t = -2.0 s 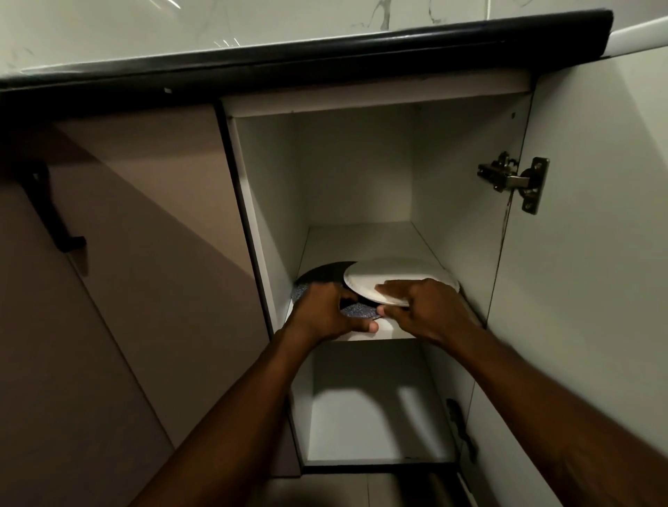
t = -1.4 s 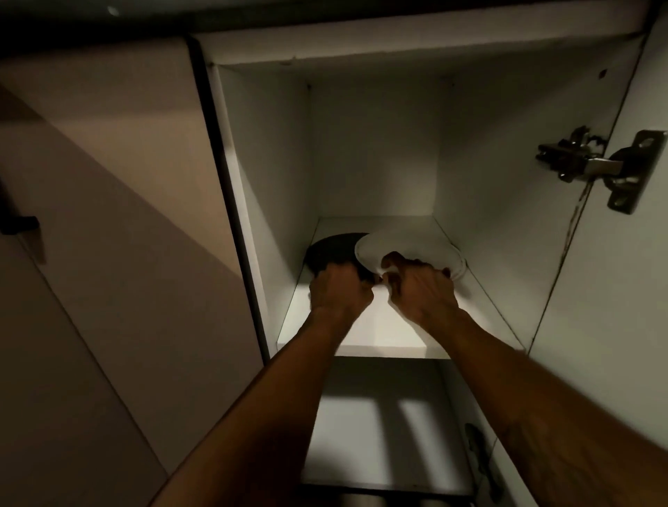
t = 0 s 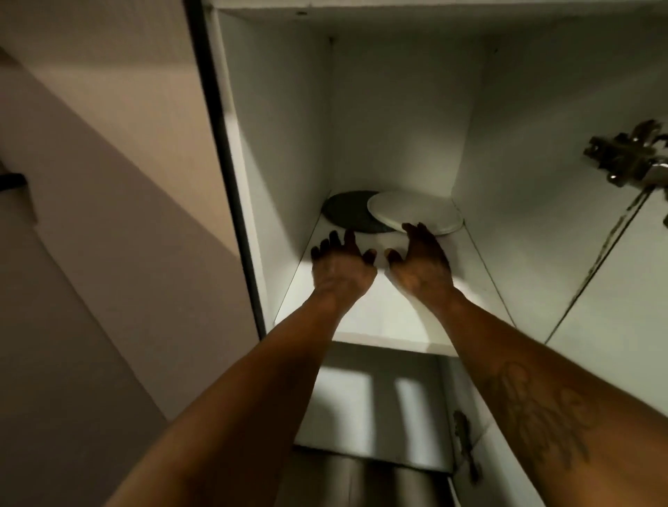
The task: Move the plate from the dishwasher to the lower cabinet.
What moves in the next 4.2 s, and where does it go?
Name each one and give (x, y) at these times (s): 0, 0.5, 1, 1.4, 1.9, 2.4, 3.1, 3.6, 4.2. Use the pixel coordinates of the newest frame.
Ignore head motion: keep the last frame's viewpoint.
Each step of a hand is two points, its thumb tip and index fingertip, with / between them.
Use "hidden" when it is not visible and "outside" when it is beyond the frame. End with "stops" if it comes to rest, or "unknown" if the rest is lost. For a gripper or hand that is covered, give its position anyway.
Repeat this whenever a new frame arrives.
left hand: (370, 251)/(348, 232) (375, 339)/(351, 319) outside unknown
right hand: (389, 251)/(406, 224) (384, 340)/(383, 321) outside unknown

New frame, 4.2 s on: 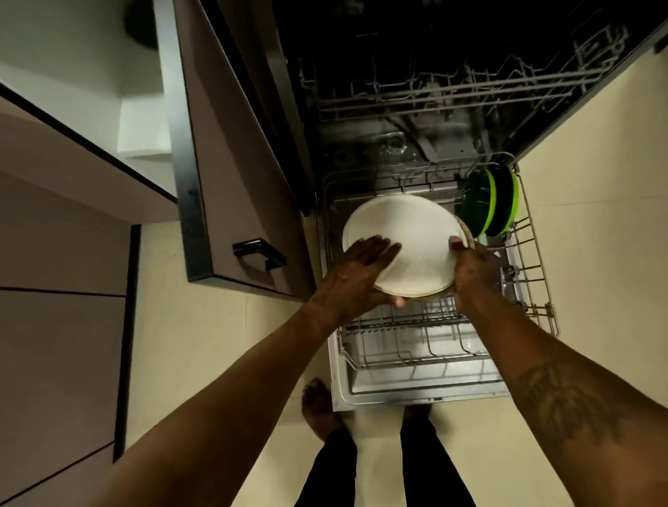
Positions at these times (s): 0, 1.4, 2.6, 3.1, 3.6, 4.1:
white plate: (405, 245) (330, 378) (169, 211) (178, 114) (155, 62) (157, 87)
tan speckled plate: (417, 256) hidden hidden (200, 130) (225, 64) (185, 49)
left hand: (402, 301)/(395, 243) (265, 381)/(279, 368) (101, 212)/(105, 210) (106, 119)/(118, 121) (88, 83)/(85, 76) (136, 117)/(143, 93)
right hand: (448, 238)/(453, 239) (379, 376)/(370, 382) (190, 194)/(179, 195) (215, 106)/(209, 111) (216, 72)/(222, 68) (188, 88)/(166, 59)

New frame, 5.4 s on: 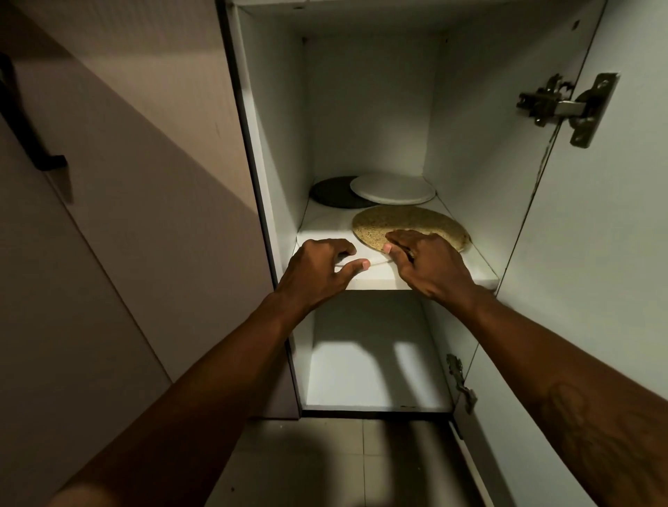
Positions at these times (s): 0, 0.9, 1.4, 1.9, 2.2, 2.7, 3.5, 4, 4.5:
tan speckled plate: (410, 229) (418, 210) stops
left hand: (367, 258)/(354, 251) (379, 243)/(359, 233) (366, 324)/(348, 293) outside unknown
right hand: (389, 245)/(389, 234) (406, 235)/(401, 239) (408, 298)/(401, 285) outside unknown

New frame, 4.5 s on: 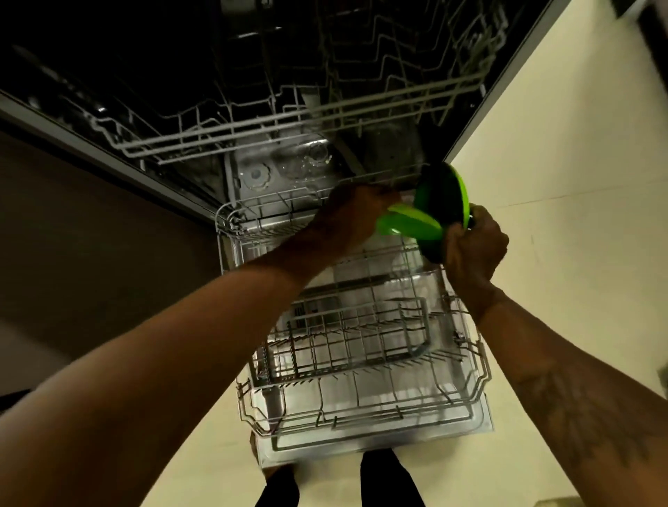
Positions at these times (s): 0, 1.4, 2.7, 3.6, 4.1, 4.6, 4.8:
green divided plate: (408, 222) (280, 389) outside outside (1, 122) outside outside
green divided plate: (443, 207) (276, 392) outside outside (0, 89) outside outside
left hand: (380, 213)/(396, 200) (228, 393)/(241, 375) outside outside outside outside outside
right hand: (463, 222)/(460, 216) (324, 368)/(315, 382) outside/(11, 365) outside (33, 81)/(50, 72) outside outside

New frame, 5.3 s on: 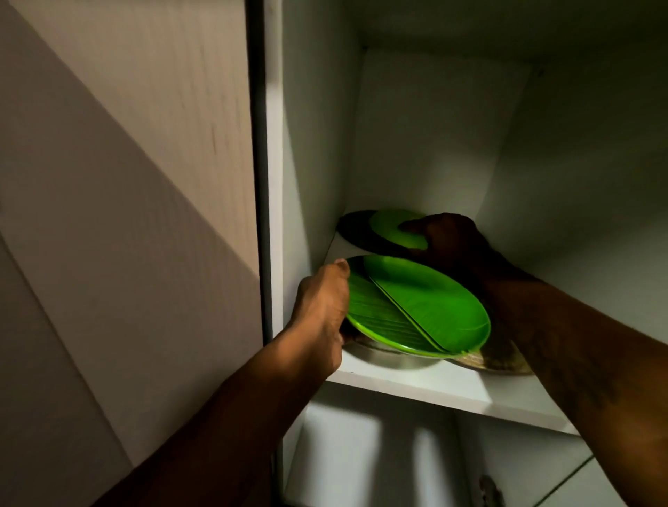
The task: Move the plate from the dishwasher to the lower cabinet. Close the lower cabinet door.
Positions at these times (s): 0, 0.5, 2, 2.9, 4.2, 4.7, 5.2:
green divided plate: (411, 306) (408, 308) (423, 293) (421, 291) (414, 291) (426, 286) (426, 286)
left hand: (345, 266)/(360, 278) (342, 268)/(352, 277) (384, 273)/(367, 273) (381, 299)/(372, 292) (397, 279)/(382, 266) (407, 298)/(383, 281) unknown
right hand: (400, 252)/(399, 223) (406, 256)/(401, 228) (409, 346)/(416, 285) (414, 317)/(418, 292) (430, 278)/(429, 273) (448, 288)/(439, 276) outside

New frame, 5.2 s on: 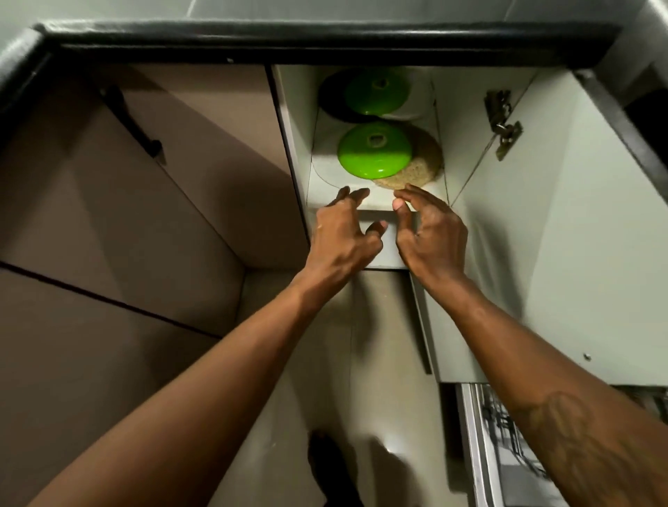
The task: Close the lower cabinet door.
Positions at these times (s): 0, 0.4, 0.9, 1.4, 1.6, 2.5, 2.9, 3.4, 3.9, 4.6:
cabinet door with black handle: (558, 246) (558, 246) (558, 246) (568, 245) (546, 242) (413, 179) (408, 157) (411, 152) (406, 152) (411, 169)
left hand: (383, 223)/(363, 190) (480, 342)/(462, 283) (631, 430)/(578, 365) (655, 386)/(605, 366) (591, 385)/(564, 353) (300, 228)/(300, 242) (286, 180)/(292, 183) (286, 151)/(289, 154) (286, 150)/(288, 152) (361, 265)/(356, 282)
right hand: (402, 199)/(398, 190) (479, 288)/(468, 272) (650, 420)/(615, 403) (661, 371)/(653, 338) (610, 368)/(598, 344) (318, 222)/(324, 223) (296, 166)/(306, 174) (294, 141)/(302, 145) (292, 141)/(301, 143) (394, 275)/(392, 269)

